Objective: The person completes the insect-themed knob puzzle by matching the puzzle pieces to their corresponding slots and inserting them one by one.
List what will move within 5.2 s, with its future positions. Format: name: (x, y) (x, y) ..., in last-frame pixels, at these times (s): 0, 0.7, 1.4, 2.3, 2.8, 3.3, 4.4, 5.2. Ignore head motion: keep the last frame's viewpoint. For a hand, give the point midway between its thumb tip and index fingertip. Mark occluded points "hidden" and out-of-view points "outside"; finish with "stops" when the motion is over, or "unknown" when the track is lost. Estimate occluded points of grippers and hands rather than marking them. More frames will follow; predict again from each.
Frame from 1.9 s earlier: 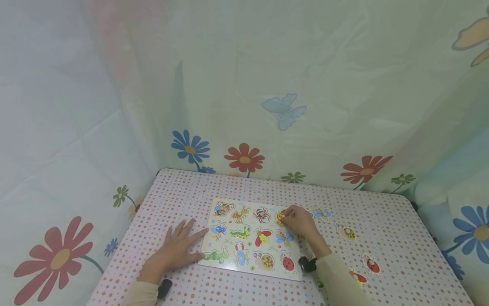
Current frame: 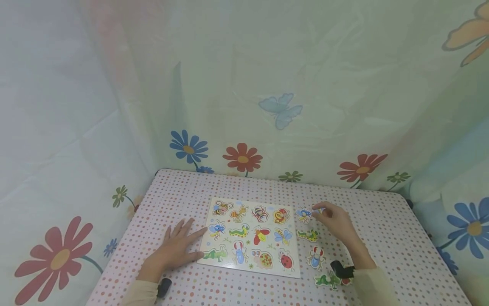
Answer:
blue fly puzzle piece: (303, 215) (302, 214) (302, 215) (302, 215) (295, 217) (276, 217) (229, 223) (215, 229)
right hand: (323, 210) (316, 211) (315, 215) (315, 214) (308, 216) (289, 218) (240, 223) (228, 229)

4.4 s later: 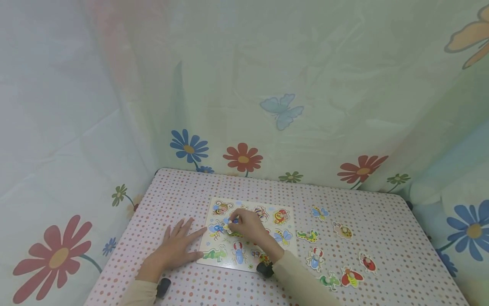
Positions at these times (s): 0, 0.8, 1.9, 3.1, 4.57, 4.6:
blue fly puzzle piece: (228, 224) (215, 229) stops
right hand: (240, 223) (227, 229) (227, 231) (265, 219) (321, 228) (321, 228)

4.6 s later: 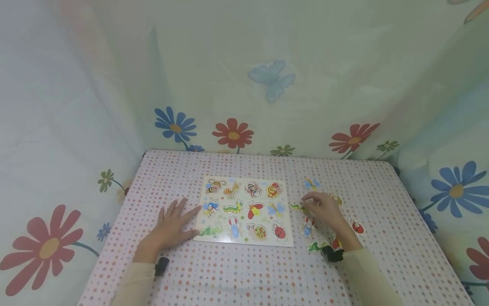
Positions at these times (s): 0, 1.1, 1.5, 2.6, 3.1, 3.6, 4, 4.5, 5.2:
green caterpillar puzzle piece: (300, 208) (300, 206) (300, 206) (265, 204) (243, 205) (233, 207) stops
right hand: (313, 201) (310, 206) (310, 206) (277, 204) (255, 206) (243, 207) (241, 209) (241, 209) (245, 206)

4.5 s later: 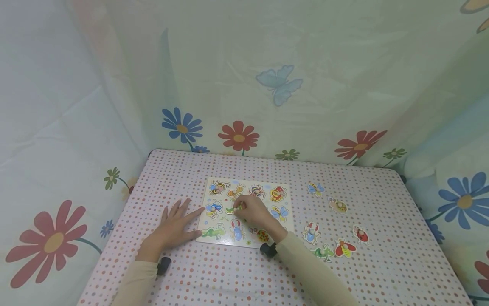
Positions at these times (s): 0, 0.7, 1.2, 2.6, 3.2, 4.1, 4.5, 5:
red-winged firefly puzzle piece: (345, 248) (345, 248) (345, 248) (345, 248) (345, 248) (345, 248) (339, 242) (314, 229)
right hand: (245, 211) (248, 208) (265, 202) (340, 224) (355, 236) (353, 244) (348, 238) (323, 226)

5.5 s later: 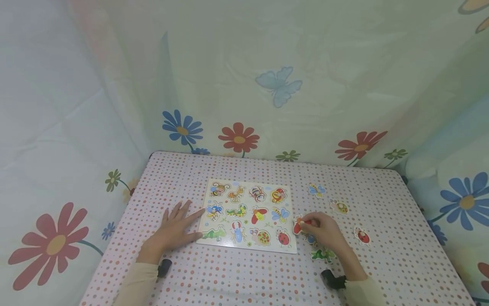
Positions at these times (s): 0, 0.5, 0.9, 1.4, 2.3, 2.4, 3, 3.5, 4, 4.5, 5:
red-winged firefly puzzle piece: (301, 225) (284, 221) (269, 215) (259, 214) stops
right hand: (311, 223) (295, 218) (279, 213) (269, 212) (267, 214) (267, 214) (284, 205) (303, 203) (323, 201) (334, 193) (333, 189)

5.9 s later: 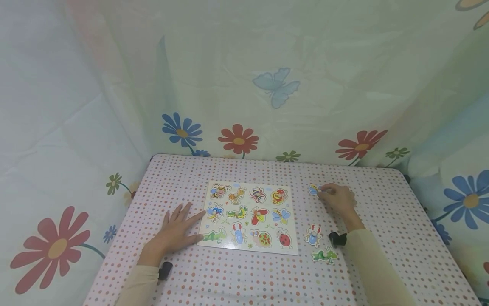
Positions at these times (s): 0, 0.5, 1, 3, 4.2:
light blue dragonfly puzzle piece: (316, 190) (313, 192) (305, 200) (280, 216) (280, 215)
right hand: (331, 191) (328, 193) (319, 199) (293, 216) (300, 215)

